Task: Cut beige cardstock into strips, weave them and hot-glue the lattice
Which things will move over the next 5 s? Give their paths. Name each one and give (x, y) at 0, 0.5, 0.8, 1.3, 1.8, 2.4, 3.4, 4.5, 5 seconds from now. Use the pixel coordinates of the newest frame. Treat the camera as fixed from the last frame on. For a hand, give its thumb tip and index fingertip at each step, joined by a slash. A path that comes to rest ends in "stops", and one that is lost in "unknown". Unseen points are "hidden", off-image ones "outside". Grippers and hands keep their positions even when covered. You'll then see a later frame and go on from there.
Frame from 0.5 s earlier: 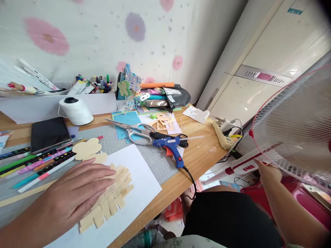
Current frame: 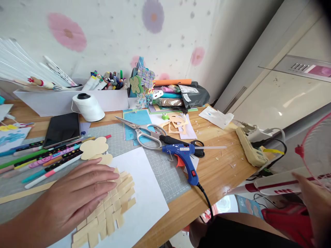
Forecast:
blue hot glue gun: (183, 154) (183, 154) (183, 154) (183, 154) (183, 154) (184, 157) (159, 168) (215, 139) (221, 134)
left hand: (94, 189)/(122, 188) (98, 206)/(116, 204) (104, 215)/(119, 209) (105, 231)/(119, 208) (106, 232)/(119, 208) (102, 209)/(111, 208) (101, 208)/(116, 207) (105, 245)/(131, 200) (105, 232)/(133, 201)

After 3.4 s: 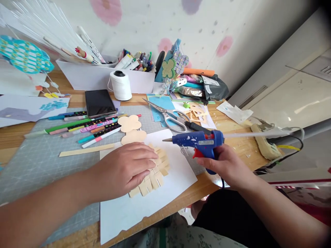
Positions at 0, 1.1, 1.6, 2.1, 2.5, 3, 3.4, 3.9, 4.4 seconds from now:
blue hot glue gun: (202, 142) (246, 126) (238, 126) (241, 135) stops
left hand: (150, 167)/(159, 169) (147, 196)/(165, 168) (143, 189)/(166, 169) (137, 168)/(157, 156) (125, 183)/(142, 170) outside/(140, 188) unknown
right hand: (197, 159)/(200, 154) (226, 132)/(229, 132) (231, 128)/(233, 127) (251, 140)/(253, 148) (214, 148)/(207, 145) (164, 175)/(152, 149) (162, 178)/(150, 151) (163, 178)/(151, 152) (159, 181)/(148, 154)

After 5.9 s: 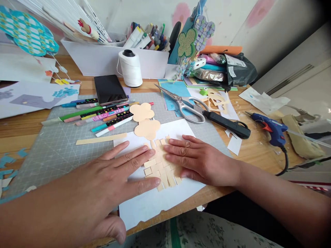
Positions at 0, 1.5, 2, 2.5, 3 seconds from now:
left hand: (128, 234)/(159, 182) (129, 236)/(157, 176) (129, 238)/(157, 176) (134, 205)/(155, 177) (138, 185)/(152, 175)
right hand: (179, 174)/(164, 158) (180, 168)/(167, 145) (180, 168)/(166, 144) (181, 170)/(169, 152) (182, 171)/(164, 154)

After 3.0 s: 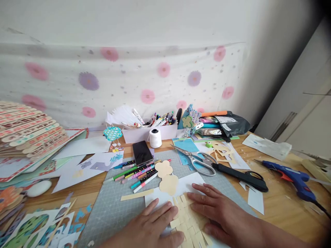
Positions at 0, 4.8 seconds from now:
left hand: outside/(180, 236) (173, 234)/(172, 223)
right hand: (207, 232)/(187, 209) (212, 229)/(200, 209)

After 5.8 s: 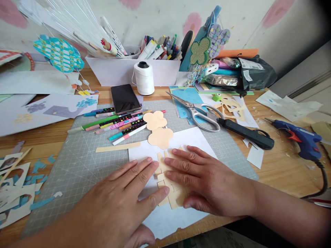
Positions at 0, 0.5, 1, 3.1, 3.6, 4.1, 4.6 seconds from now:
blue hot glue gun: (301, 138) (301, 138) (301, 138) hidden outside (239, 152) (244, 161)
left hand: (151, 231)/(164, 192) (156, 227)/(168, 192) (155, 215)/(167, 187) (176, 187)/(186, 183) (191, 243)/(196, 190) (190, 232)/(191, 183) (184, 211)/(186, 179)
right hand: (183, 204)/(164, 175) (203, 176)/(188, 154) (213, 169)/(198, 152) unknown

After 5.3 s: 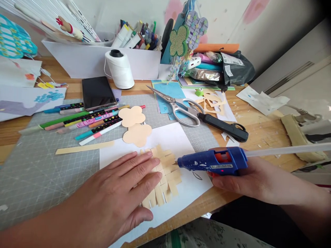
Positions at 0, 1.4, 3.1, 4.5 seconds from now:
blue hot glue gun: (218, 161) (203, 168) (202, 163) (202, 158)
left hand: (154, 207)/(164, 180) (155, 208)/(164, 163) (144, 192)/(156, 171) (141, 186)/(154, 171)
right hand: (213, 183)/(199, 172) (210, 185)/(208, 188) (211, 179)/(215, 181) (211, 174)/(205, 175)

